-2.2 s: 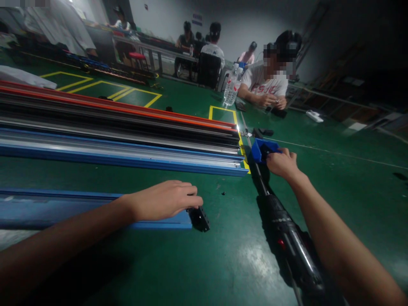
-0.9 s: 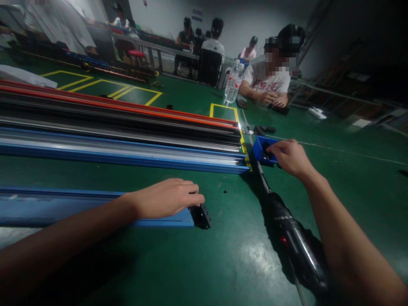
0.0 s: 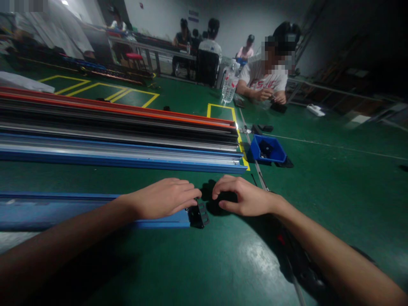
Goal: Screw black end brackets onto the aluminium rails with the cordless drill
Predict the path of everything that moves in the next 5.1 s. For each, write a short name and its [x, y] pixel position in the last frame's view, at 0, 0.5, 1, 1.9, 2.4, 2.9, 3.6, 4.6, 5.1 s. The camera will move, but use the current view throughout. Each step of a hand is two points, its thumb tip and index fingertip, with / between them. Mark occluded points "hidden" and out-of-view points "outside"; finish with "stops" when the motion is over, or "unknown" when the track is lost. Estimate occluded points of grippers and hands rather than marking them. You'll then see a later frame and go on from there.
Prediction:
black cordless drill: [290, 242] [290, 242] [290, 242] [290, 242] [290, 242] [294, 247] [286, 192] [238, 162] [240, 176]
blue aluminium rail: [83, 209] [78, 210] [73, 210] [29, 209] [48, 203] [48, 203] [55, 209] [84, 193] [60, 179]
black end bracket: [200, 215] [197, 215] [196, 211] [177, 216] [181, 190] stops
left hand: [195, 203]/[196, 203] [196, 202]/[185, 204] [193, 201]/[184, 204] [190, 196]/[183, 193] [218, 197]/[220, 191] [219, 186]/[215, 186] [186, 212]/[191, 203] [187, 200]/[188, 198] [188, 183]/[187, 184]
right hand: [219, 206]/[212, 203] [202, 243]/[204, 209] [185, 240]/[196, 208] [222, 206]/[222, 195] [320, 256]/[300, 228] [307, 253]/[294, 233] [275, 217]/[264, 190] [259, 193]/[242, 199] [252, 193]/[237, 192]

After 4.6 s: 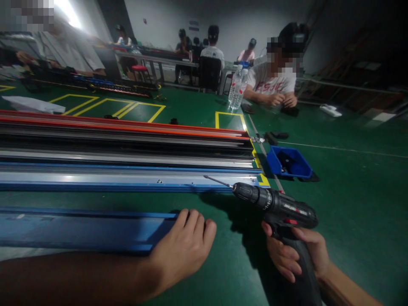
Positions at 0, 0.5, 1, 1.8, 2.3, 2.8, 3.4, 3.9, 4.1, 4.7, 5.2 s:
black cordless drill: [288, 219] [303, 252] [326, 264] [313, 273] [331, 275] [322, 270] [320, 266] [325, 269] [327, 273] [336, 280] [333, 276]
blue aluminium rail: [92, 232] [61, 227] [56, 238] stops
left hand: [204, 232]/[205, 227] [204, 212]/[203, 211] [228, 281]/[219, 280] [204, 230]/[222, 229] [193, 206]/[191, 206] [191, 199]/[187, 197] [193, 199]/[191, 199] [195, 201]/[192, 199] [196, 201]/[191, 199] [196, 199]/[187, 192] [196, 198]/[188, 194]
right hand: [293, 228]/[271, 233] [286, 230]/[266, 227] [284, 237]/[259, 225] [284, 240]/[260, 235] [290, 239]/[271, 245] [291, 241]/[272, 245] [293, 244]/[273, 247] stops

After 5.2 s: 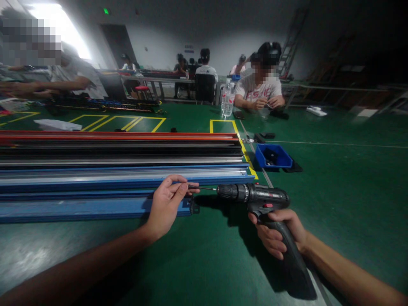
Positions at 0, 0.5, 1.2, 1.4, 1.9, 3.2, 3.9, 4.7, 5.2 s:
left hand: [190, 182]/[184, 182] [193, 185]/[187, 185] [192, 184]/[190, 182] [190, 184]/[190, 182] [190, 184]/[191, 183] [191, 188]/[189, 186] [192, 187]/[189, 179] [183, 179]/[188, 182] [192, 186]/[192, 185]

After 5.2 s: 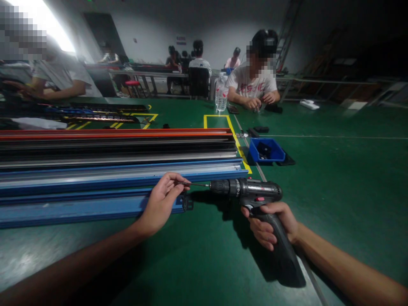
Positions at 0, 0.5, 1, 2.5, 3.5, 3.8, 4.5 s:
black cordless drill: [261, 199] [259, 200] [260, 200] [267, 200] [266, 204] stops
blue aluminium rail: [89, 208] [89, 208] [89, 208] [85, 210] [80, 211] [81, 210] [88, 209]
left hand: [184, 183]/[184, 182] [188, 188]/[186, 189] [191, 188]/[183, 186] [187, 212]/[191, 178] [186, 211]/[192, 189] [185, 211]/[191, 191] [185, 212]/[190, 195]
right hand: [262, 207]/[247, 215] [261, 207]/[247, 217] [261, 209]/[247, 217] [268, 217]/[251, 215] [270, 223]/[253, 221] [272, 220]/[256, 219] [275, 223]/[257, 222]

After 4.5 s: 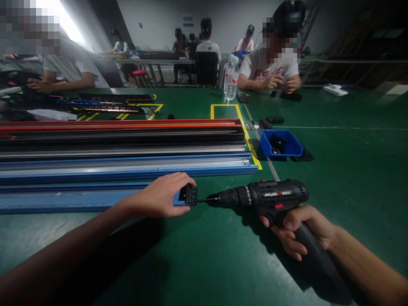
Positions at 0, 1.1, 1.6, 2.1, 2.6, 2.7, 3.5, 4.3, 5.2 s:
blue aluminium rail: [92, 201] [95, 199] [92, 201] [94, 201] [96, 201] [97, 201] [104, 200] [105, 200] [109, 200]
right hand: [288, 227]/[266, 224] [285, 231]/[263, 228] [284, 227]/[253, 225] [270, 212]/[262, 229] [275, 224]/[258, 227] [276, 225]/[261, 229] [275, 220]/[262, 227] [273, 216]/[261, 226] [270, 213]/[261, 225]

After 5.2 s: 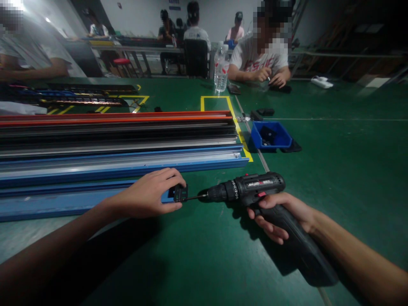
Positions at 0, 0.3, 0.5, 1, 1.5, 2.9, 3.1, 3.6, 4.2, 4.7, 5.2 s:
blue aluminium rail: [86, 201] [87, 202] [87, 202] [90, 202] [98, 200] [95, 201] [94, 201] [92, 201] [89, 202] [88, 204] [72, 204]
right hand: [260, 204]/[252, 216] [260, 203]/[251, 217] [260, 203]/[251, 217] [259, 201]/[250, 217] [258, 199]/[249, 216] [258, 198]/[249, 216] [257, 198]/[248, 216] [258, 201]/[250, 216] [262, 208]/[251, 217] [263, 210]/[245, 217] [264, 211]/[253, 221]

